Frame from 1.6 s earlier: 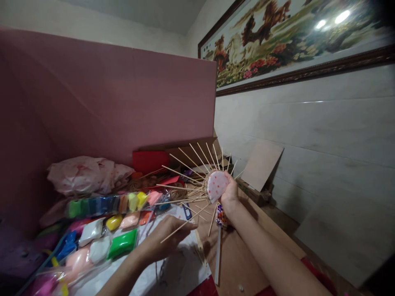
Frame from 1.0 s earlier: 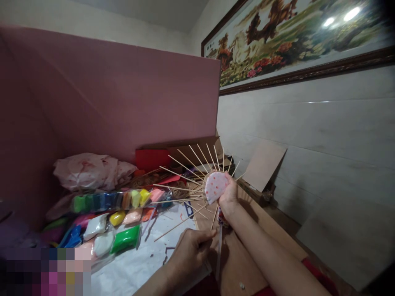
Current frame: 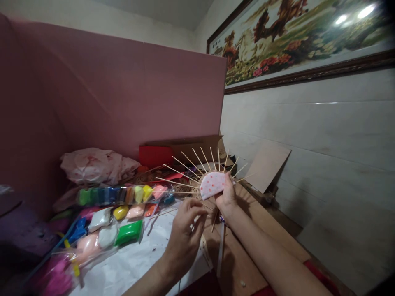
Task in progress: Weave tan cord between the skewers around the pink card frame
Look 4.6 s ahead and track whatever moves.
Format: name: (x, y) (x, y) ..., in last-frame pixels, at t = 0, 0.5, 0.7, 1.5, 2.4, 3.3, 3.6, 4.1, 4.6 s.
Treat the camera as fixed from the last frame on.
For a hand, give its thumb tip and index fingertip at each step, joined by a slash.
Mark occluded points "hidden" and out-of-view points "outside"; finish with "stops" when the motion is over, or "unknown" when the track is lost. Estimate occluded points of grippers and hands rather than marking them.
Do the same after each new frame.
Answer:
pink semicircular card frame with skewers: (212, 183) (206, 185) (207, 186) (205, 186) (201, 186) (201, 184) (197, 183) (188, 185) (163, 183)
tan cord: (181, 275) (166, 252) (172, 256) (177, 259) (167, 246) (193, 245) (188, 252) (178, 271) (163, 295)
left hand: (205, 216)/(211, 217) (188, 204)/(186, 201) (185, 211)/(188, 213) (188, 211)/(189, 213) (178, 198)/(177, 203) (184, 201)/(185, 196) (183, 199)/(186, 193) (177, 195)/(179, 193) (149, 181)/(156, 180)
right hand: (230, 172)/(221, 174) (223, 172)/(218, 176) (223, 173)/(219, 176) (221, 173)/(216, 174) (190, 191)/(184, 191) (198, 184)/(196, 194) (194, 183)/(190, 188) (183, 182)/(178, 194) (160, 198)/(160, 202)

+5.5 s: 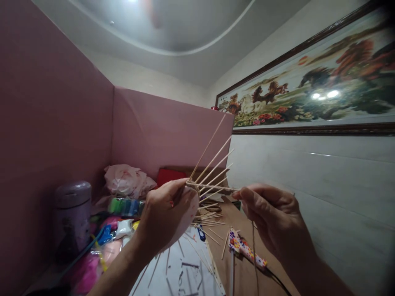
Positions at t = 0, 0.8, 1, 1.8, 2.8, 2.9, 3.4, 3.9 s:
pink semicircular card frame with skewers: (187, 210) (189, 220) (193, 220) (191, 222) (198, 228) (198, 226) (192, 224) (189, 226)
tan cord: (252, 220) (248, 196) (233, 187) (220, 220) (229, 223) (229, 223) (227, 228) (260, 212)
left hand: (191, 195)/(194, 184) (195, 203)/(200, 197) (196, 205)/(202, 196) (195, 195)/(195, 184) (203, 196)/(202, 193) (201, 193)/(199, 192) (193, 191)/(192, 189) (193, 193)/(193, 190)
right hand: (244, 195)/(238, 196) (240, 167)/(234, 168) (218, 149)/(211, 157) (230, 231)/(224, 245) (245, 235)/(238, 239) (242, 236)/(237, 241) (241, 235)/(234, 236) (273, 217)/(272, 226)

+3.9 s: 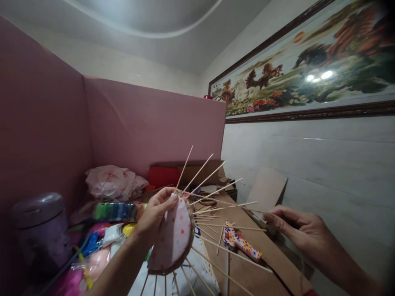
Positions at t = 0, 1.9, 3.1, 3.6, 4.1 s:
pink semicircular card frame with skewers: (175, 234) (175, 245) (178, 240) (191, 250) (185, 245)
tan cord: (253, 210) hidden (211, 192) (233, 178) (210, 218)
left hand: (179, 196)/(179, 193) (181, 196)/(181, 195) (189, 206)/(190, 194) (202, 219)/(203, 206) (194, 211)/(196, 193)

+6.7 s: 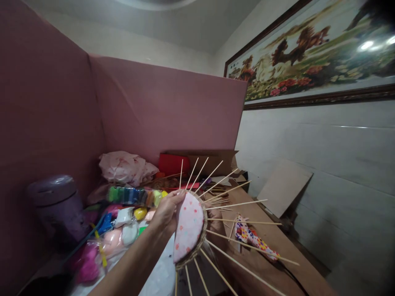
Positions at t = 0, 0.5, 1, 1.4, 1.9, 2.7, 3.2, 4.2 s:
pink semicircular card frame with skewers: (189, 224) (181, 219) (181, 216) (183, 216) (181, 227) (185, 235) (187, 234) (183, 227)
tan cord: hidden hidden (212, 244) (215, 245) (205, 202) (233, 180) (263, 192) (213, 212)
left hand: (190, 194)/(188, 194) (184, 189)/(181, 186) (185, 188)/(185, 188) (191, 190)/(189, 190) (193, 195)/(191, 184) (203, 204)/(199, 189) (203, 204)/(199, 193) (195, 198)/(191, 179)

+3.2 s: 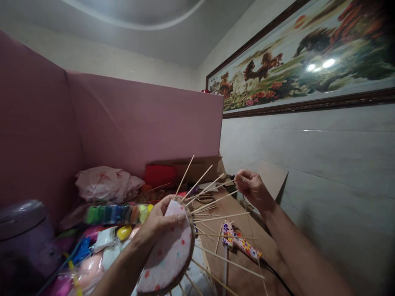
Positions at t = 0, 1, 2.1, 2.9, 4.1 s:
pink semicircular card frame with skewers: (171, 247) (167, 241) (168, 240) (167, 237) (168, 231)
tan cord: (241, 196) (200, 221) (254, 215) (195, 241) (245, 226)
left hand: (186, 214)/(183, 203) (177, 209)/(174, 191) (178, 209)/(174, 192) (172, 203)/(167, 179) (173, 205)/(171, 205)
right hand: (236, 175)/(240, 182) (201, 228)/(206, 233) (252, 192)/(253, 198) (197, 256)/(196, 258) (234, 197)/(240, 208)

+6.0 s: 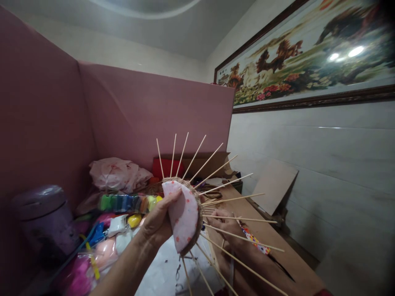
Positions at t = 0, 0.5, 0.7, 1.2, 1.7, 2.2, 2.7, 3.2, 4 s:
pink semicircular card frame with skewers: (183, 214) (185, 217) (182, 216) (179, 212) (177, 211) (179, 211) (180, 211) (181, 206) (181, 205)
tan cord: (206, 215) (207, 225) (211, 216) (245, 211) (250, 217) (209, 242) (205, 233) (207, 232) (209, 231)
right hand: (206, 217)/(213, 225) (208, 225)/(215, 230) (214, 217)/(221, 224) (253, 210)/(257, 218) (264, 223)/(263, 225) (215, 253)/(220, 255) (208, 235)/(212, 241) unknown

